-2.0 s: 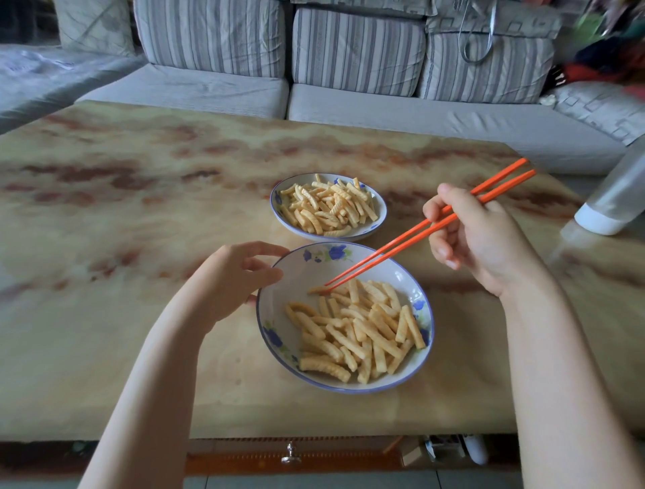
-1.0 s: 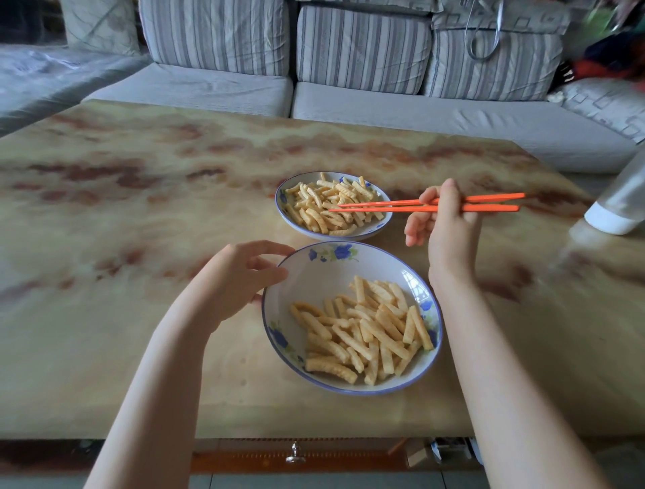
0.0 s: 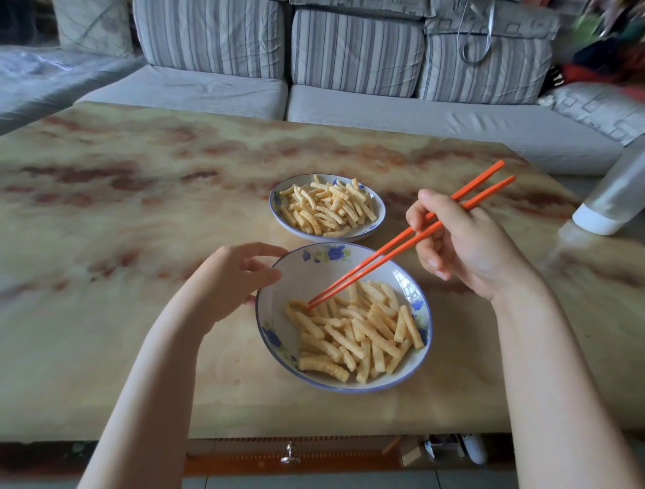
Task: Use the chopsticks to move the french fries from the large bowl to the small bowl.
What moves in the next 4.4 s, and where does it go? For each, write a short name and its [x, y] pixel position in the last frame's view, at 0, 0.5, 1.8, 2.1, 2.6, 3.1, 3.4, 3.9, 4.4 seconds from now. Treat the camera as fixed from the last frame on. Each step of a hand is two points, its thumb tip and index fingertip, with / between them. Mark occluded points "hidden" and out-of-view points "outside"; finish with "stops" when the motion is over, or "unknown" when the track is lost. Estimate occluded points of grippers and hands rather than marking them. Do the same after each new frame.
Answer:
pair of orange chopsticks: [409, 238] [422, 213] [400, 235] [385, 241] [437, 201] [418, 204] [435, 199] [472, 215] [465, 223]
french fry: [301, 308] [304, 252] hidden hidden hidden hidden hidden hidden hidden
french fry: [291, 317] [291, 317] [291, 317] [288, 318] [323, 213] [326, 207] hidden hidden hidden
right hand: [420, 193]/[416, 229] [445, 177]/[432, 204] [415, 184]/[408, 223] [397, 190]/[394, 230] [461, 177]/[441, 197] [438, 183]/[412, 203] [457, 177]/[433, 198] [486, 171]/[475, 211] [476, 178]/[468, 218]

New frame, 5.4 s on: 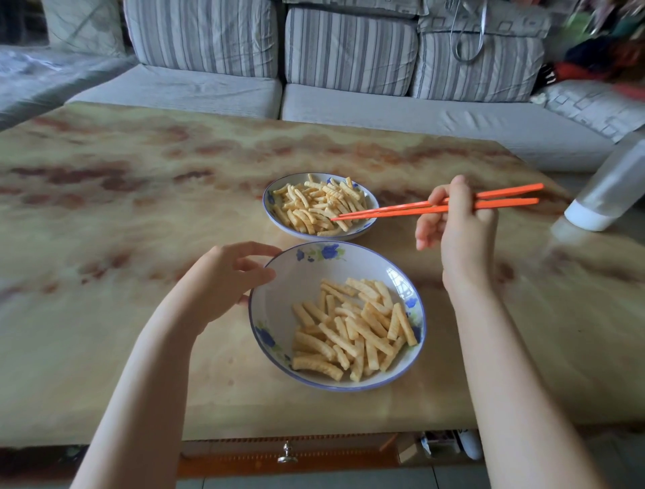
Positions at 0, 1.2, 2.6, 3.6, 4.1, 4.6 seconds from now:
pair of orange chopsticks: [436, 207] [449, 218] [453, 214] [461, 218] [441, 199] [424, 197]
french fry: [337, 293] [333, 262] hidden hidden hidden hidden
french fry: [363, 288] [363, 288] [363, 288] [346, 275] [329, 213] [318, 210]
right hand: [457, 181]/[434, 206] [468, 179]/[455, 210] [470, 173]/[454, 209] [478, 173]/[463, 213] [470, 171]/[447, 196] [444, 171]/[420, 196]

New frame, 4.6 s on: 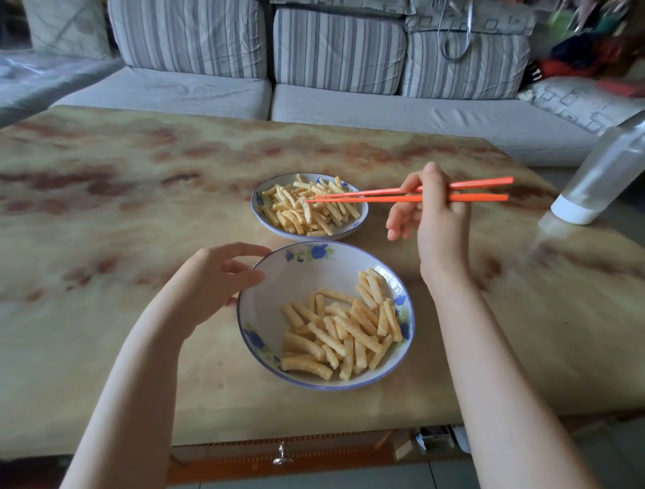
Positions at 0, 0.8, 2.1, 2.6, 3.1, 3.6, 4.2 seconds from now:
pair of orange chopsticks: [410, 195] [439, 232] [425, 210] [389, 243] [419, 208] [413, 208] [427, 226]
french fry: [293, 317] [293, 317] [293, 317] [285, 317] [291, 242] [309, 218] [312, 221]
right hand: [429, 168]/[406, 194] [450, 186]/[446, 223] [449, 170]/[433, 203] [399, 188]/[401, 232] [445, 168]/[431, 200] [433, 178]/[412, 207] [436, 177]/[433, 219]

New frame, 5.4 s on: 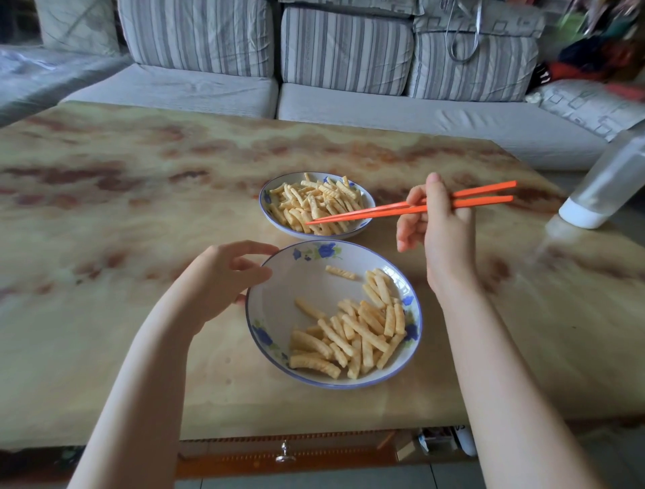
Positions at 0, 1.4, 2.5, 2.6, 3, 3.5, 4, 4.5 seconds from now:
pair of orange chopsticks: [412, 208] [441, 209] [416, 235] [415, 236] [417, 226] [421, 202] [429, 198] [415, 246]
french fry: [342, 272] [316, 239] hidden hidden hidden hidden hidden hidden
french fry: [309, 310] [309, 310] [309, 310] [306, 310] [299, 292] [306, 214] [301, 215] hidden
right hand: [431, 177]/[410, 206] [465, 170]/[450, 202] [425, 184]/[425, 227] [420, 185]/[421, 229] [429, 173]/[424, 218] [443, 172]/[424, 200] [450, 161]/[432, 194] [426, 187]/[430, 236]

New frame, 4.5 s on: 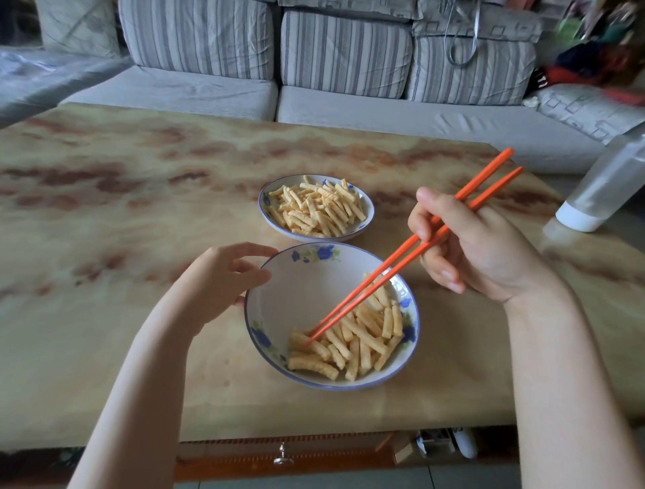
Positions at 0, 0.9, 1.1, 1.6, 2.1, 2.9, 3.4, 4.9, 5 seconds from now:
pair of orange chopsticks: [412, 249] [411, 204] [395, 205] [451, 203] [467, 217] [516, 228] [502, 236] [473, 229] [475, 231]
french fry: [311, 345] [302, 216] [301, 216] [302, 218] hidden hidden hidden hidden hidden
right hand: [423, 190]/[427, 239] [437, 176]/[413, 202] [415, 179]/[392, 205] [467, 165]/[448, 200] [474, 175]/[462, 216] [525, 178]/[516, 224] [509, 186]/[504, 231] [485, 182]/[475, 222] [484, 186]/[476, 226]

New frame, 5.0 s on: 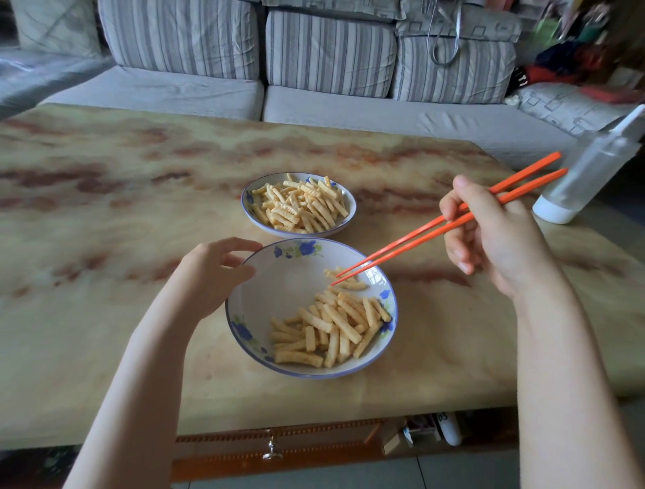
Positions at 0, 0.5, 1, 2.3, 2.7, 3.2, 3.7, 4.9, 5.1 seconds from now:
pair of orange chopsticks: [447, 222] [447, 226] [448, 205] [438, 221] [443, 201] [418, 199] [454, 215] [427, 200] [439, 204]
french fry: [336, 277] [337, 275] [326, 227] [322, 214] hidden hidden hidden hidden hidden
french fry: hidden [344, 278] [344, 278] [338, 276] [330, 225] [321, 216] [321, 217] hidden hidden
right hand: [455, 178]/[448, 217] [455, 180]/[448, 219] [473, 168]/[459, 195] [444, 177]/[435, 216] [464, 167]/[444, 198] [437, 171]/[416, 200] [463, 171]/[452, 209] [443, 168]/[421, 199] [454, 167]/[438, 200]

